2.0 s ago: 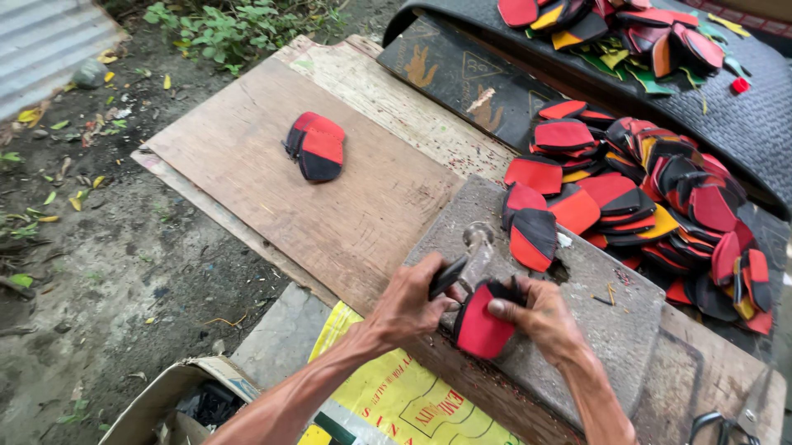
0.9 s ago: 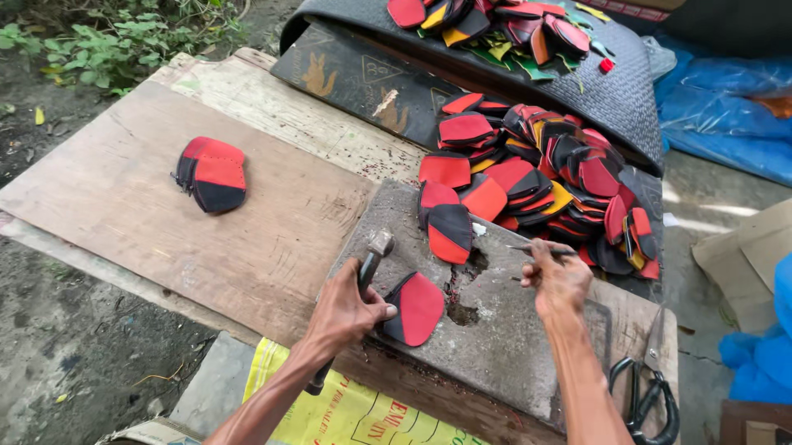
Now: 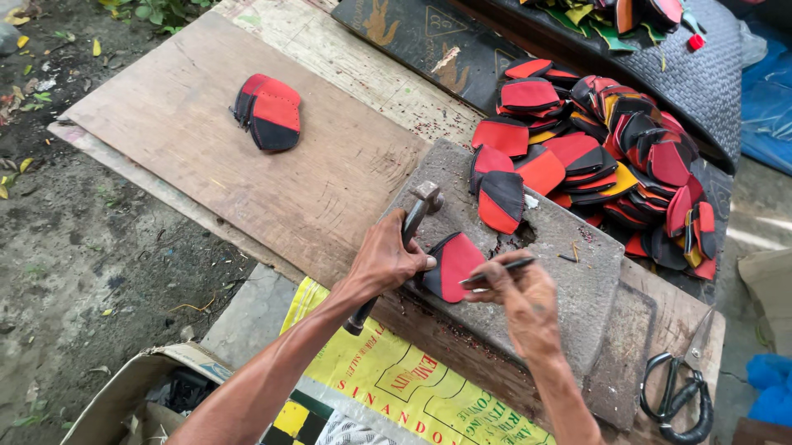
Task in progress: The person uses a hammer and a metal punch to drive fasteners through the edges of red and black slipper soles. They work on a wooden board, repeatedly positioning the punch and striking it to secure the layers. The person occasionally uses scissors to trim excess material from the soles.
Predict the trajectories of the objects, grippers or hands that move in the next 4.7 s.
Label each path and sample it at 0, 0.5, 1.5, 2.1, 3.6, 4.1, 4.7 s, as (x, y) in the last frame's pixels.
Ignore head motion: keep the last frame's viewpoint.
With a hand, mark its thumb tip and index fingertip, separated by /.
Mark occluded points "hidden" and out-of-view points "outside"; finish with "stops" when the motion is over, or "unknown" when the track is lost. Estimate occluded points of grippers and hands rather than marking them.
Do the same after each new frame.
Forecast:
claw hammer with black handle: (407, 231) (415, 233) (376, 214) (425, 259) (436, 246) (439, 279) (416, 261)
thin metal punch: (497, 271) (478, 267) (459, 270) (452, 272) (462, 272) (465, 272) (468, 273)
left hand: (431, 261)/(413, 234) (429, 270)/(410, 245) (398, 225)/(375, 232) (435, 272)/(406, 263) (452, 272)/(419, 263) (442, 282)/(419, 270) (424, 286)/(400, 275)
right hand: (494, 265)/(490, 266) (474, 267)/(471, 266) (452, 270)/(449, 274) (443, 276)/(447, 275) (449, 276)/(449, 279) (450, 279)/(449, 273) (457, 280)/(458, 273)

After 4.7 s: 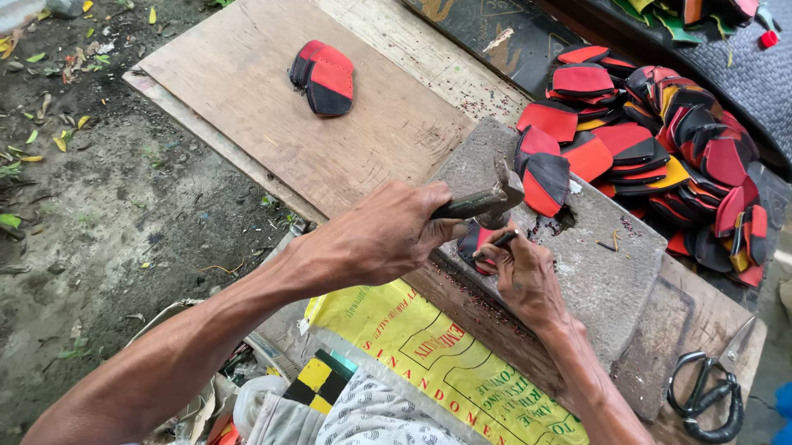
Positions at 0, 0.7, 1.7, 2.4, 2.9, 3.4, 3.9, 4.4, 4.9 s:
claw hammer with black handle: (458, 208) (530, 131) (452, 197) (446, 199) (425, 194) (435, 207) (429, 189) (415, 202) (434, 191)
thin metal punch: (500, 241) (495, 243) (519, 241) (516, 249) (564, 230) (561, 230) (518, 217) (537, 227) (530, 259)
red and black sole piece: (483, 244) (493, 242) (486, 231) (489, 232) (487, 234) (488, 233) (458, 224) (468, 230) (469, 232)
left hand: (464, 231)/(440, 223) (525, 182)/(514, 172) (463, 232)/(443, 205) (461, 226)/(443, 210) (438, 209)/(427, 204) (450, 227)/(432, 219) (435, 210)/(433, 200) (434, 216)/(423, 204) (446, 201)/(432, 197)
right hand: (488, 247)/(490, 241) (487, 249)/(487, 247) (524, 234)/(516, 238) (512, 244)/(507, 246) (562, 222)/(556, 226) (566, 224)/(557, 227) (535, 212)/(519, 215) (542, 220)/(531, 223) (539, 250)/(527, 254)

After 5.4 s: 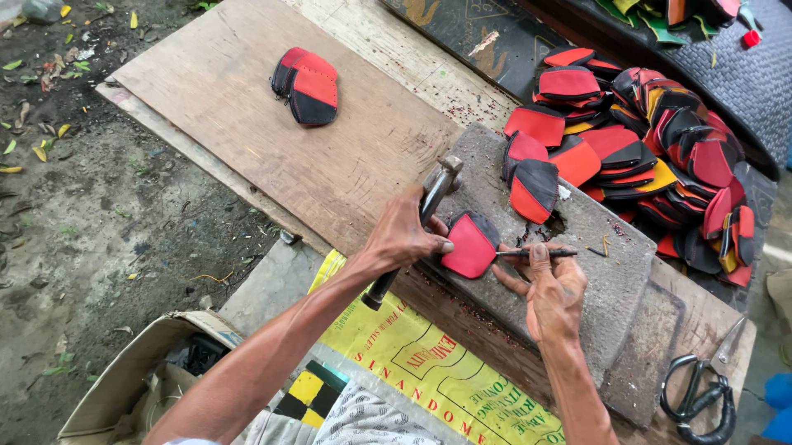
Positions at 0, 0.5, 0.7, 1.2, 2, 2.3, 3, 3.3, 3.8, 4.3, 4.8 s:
claw hammer with black handle: (428, 206) (439, 198) (439, 195) (386, 168) (440, 215) (394, 79) (426, 203) (436, 197) (455, 221) (447, 207) (500, 131)
thin metal punch: (537, 252) (505, 248) (475, 241) (472, 240) (459, 240) (457, 238) (475, 238) (472, 240) (479, 242) (485, 243) (478, 245)
red and black sole piece: (469, 245) (470, 242) (465, 239) (463, 242) (454, 254) (461, 245) (464, 250) (464, 245) (456, 256) (467, 249) (462, 264)
left hand: (448, 246)/(439, 200) (452, 243)/(439, 200) (452, 238)/(436, 201) (402, 181)/(381, 184) (450, 226)/(423, 230) (432, 133)/(450, 102) (430, 220)/(410, 214) (446, 216)/(413, 214) (441, 233)/(427, 240) (449, 227)/(423, 221) (512, 164)/(498, 163)
right hand: (542, 245)/(533, 249) (503, 240)/(493, 244) (466, 241)/(468, 241) (465, 239)/(466, 239) (457, 243)/(455, 243) (450, 240)/(453, 239) (472, 243)/(471, 241) (463, 244)/(466, 247) (465, 248)/(465, 246) (474, 246)/(473, 246) (467, 250)/(470, 255)

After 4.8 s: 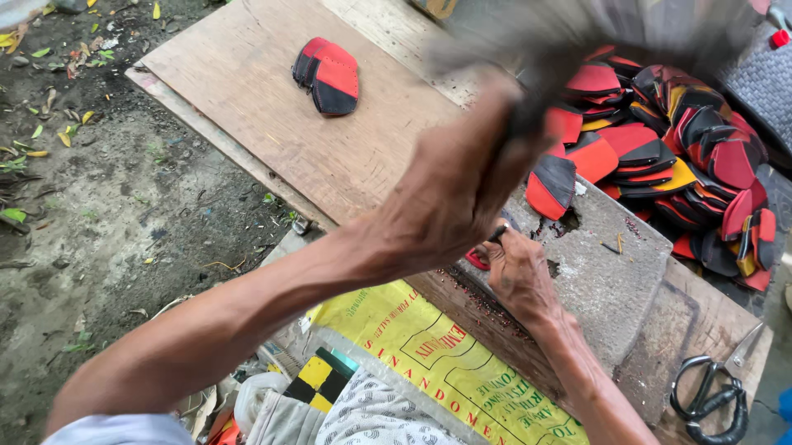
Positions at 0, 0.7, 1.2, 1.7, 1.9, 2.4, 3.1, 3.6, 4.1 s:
claw hammer with black handle: (532, 109) (474, 190) (538, 83) (478, 202) (479, 201) (592, 99) (447, 216) (453, 211) (456, 190)
thin metal punch: (495, 235) (505, 239) (505, 240) (512, 242) (513, 243) (508, 248) (556, 213) (558, 234) (550, 256)
red and black sole piece: (479, 253) (483, 237) (488, 256) (480, 242) (480, 242) (490, 259) (504, 232) (503, 237) (487, 239)
left hand: (542, 142)/(528, 142) (476, 209)/(456, 199) (562, 163)/(531, 152) (478, 224)/(451, 219) (481, 221)/(453, 217) (579, 163)/(560, 154) (451, 243)/(440, 237) (453, 233)/(450, 227) (458, 227)/(450, 200)
right hand: (484, 239)/(487, 244) (496, 241)/(495, 244) (495, 242)/(492, 240) (503, 247)/(503, 244) (503, 246)/(500, 247) (503, 249)/(497, 250) (544, 209)/(539, 216) (544, 232)/(548, 243) (547, 250)/(539, 254)

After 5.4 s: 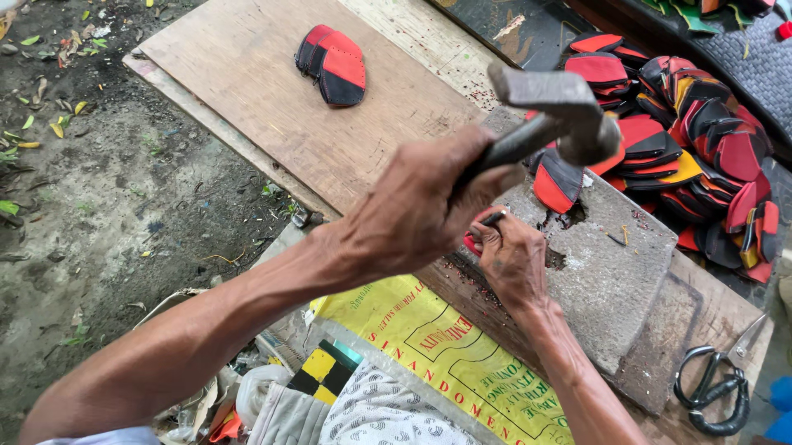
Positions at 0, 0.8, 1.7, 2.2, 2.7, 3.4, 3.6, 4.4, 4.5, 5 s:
claw hammer with black handle: (510, 148) (471, 182) (474, 10) (466, 188) (554, 74) (470, 186) (478, 183) (463, 228) (463, 235) (459, 201)
thin metal punch: (489, 221) (492, 220) (491, 224) (501, 230) (493, 232) (505, 231) (505, 234) (520, 242) stops
left hand: (507, 181)/(478, 180) (459, 208)/(442, 196) (527, 72)/(521, 91) (464, 206)/(443, 201) (534, 158)/(507, 162) (477, 207)/(450, 203) (485, 206)/(456, 198) (450, 243)/(435, 228) (443, 244)/(435, 233) (449, 215)/(432, 215)
right hand: (478, 219)/(482, 228) (479, 223)/(485, 227) (476, 229)/(483, 230) (493, 230)/(494, 231) (482, 234)/(487, 235) (497, 234)/(497, 237) (494, 234)/(495, 238) (512, 234)/(510, 241) (513, 235)/(510, 239) (509, 241)/(505, 246)

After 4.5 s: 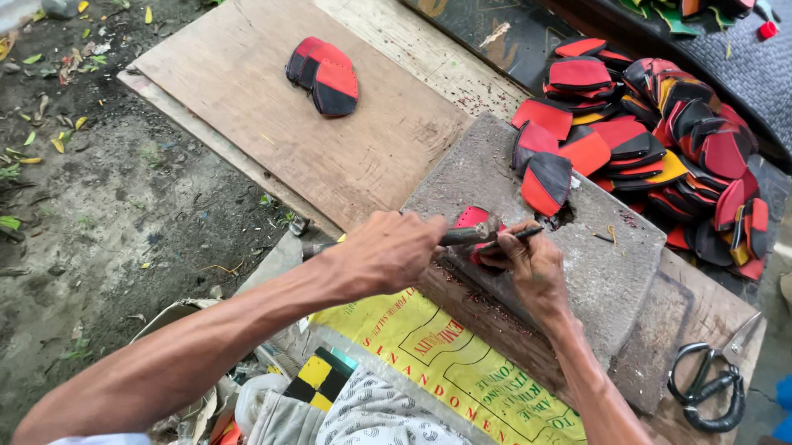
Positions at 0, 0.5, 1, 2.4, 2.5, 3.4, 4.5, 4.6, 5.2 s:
claw hammer with black handle: (454, 236) (449, 203) (481, 183) (424, 218) (423, 220) (474, 168) (462, 198) (458, 192) (503, 200)
thin metal punch: (512, 239) (507, 241) (504, 245) (508, 221) (513, 229) (493, 231) (497, 231) (496, 228) (492, 235)
red and black sole piece: (479, 235) (482, 236) (483, 238) (476, 216) (478, 218) (475, 225) (475, 228) (474, 226) (476, 247)
left hand: (434, 245)/(427, 235) (439, 217)/(424, 217) (485, 204)/(459, 207) (411, 234)/(404, 224) (406, 231)/(403, 220) (480, 192)/(451, 193) (463, 221)/(439, 215) (462, 211)/(442, 205) (501, 213)/(482, 206)
right hand: (505, 235)/(502, 239) (501, 241)/(497, 246) (494, 244)/(493, 248) (503, 220)/(498, 223) (505, 222)/(500, 224) (485, 229)/(480, 233) (488, 232)/(488, 227) (489, 232)/(487, 230) (495, 242)/(483, 229)

